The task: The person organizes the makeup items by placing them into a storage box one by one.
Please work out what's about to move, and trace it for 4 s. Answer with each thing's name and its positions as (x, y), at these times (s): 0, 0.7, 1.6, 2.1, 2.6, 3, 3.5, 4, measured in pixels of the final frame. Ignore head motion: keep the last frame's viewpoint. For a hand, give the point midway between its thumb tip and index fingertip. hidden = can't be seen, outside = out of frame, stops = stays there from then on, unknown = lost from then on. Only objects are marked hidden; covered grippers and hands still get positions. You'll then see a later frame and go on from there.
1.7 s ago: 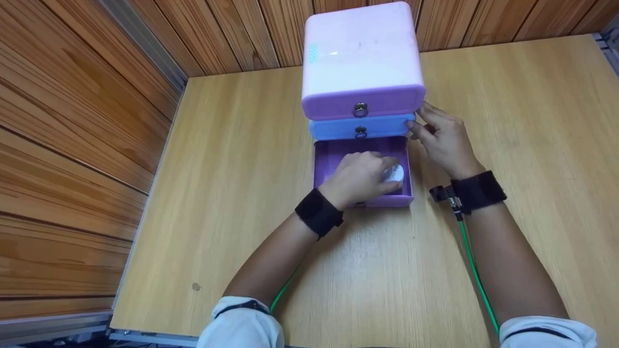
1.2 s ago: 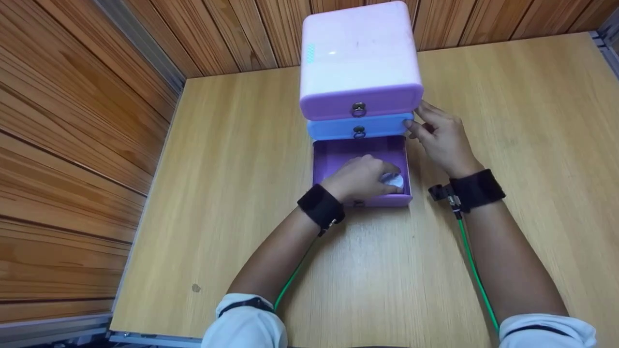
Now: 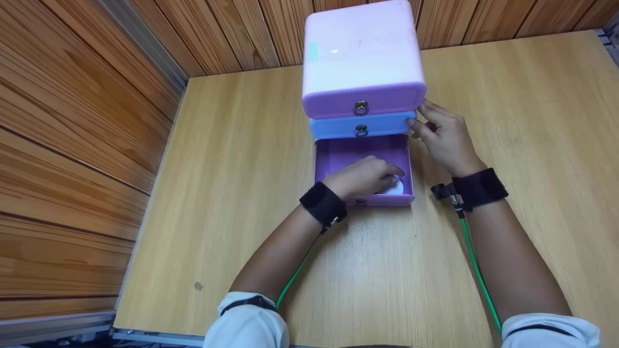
round white cosmetic container: (395, 188) (380, 187) stops
left hand: (407, 183) (381, 170) (299, 188) (314, 202) (317, 207) (317, 205) (316, 198) (317, 186)
right hand: (413, 110) (415, 109) (443, 165) (430, 199) (415, 207) (416, 206) (415, 199) (415, 184)

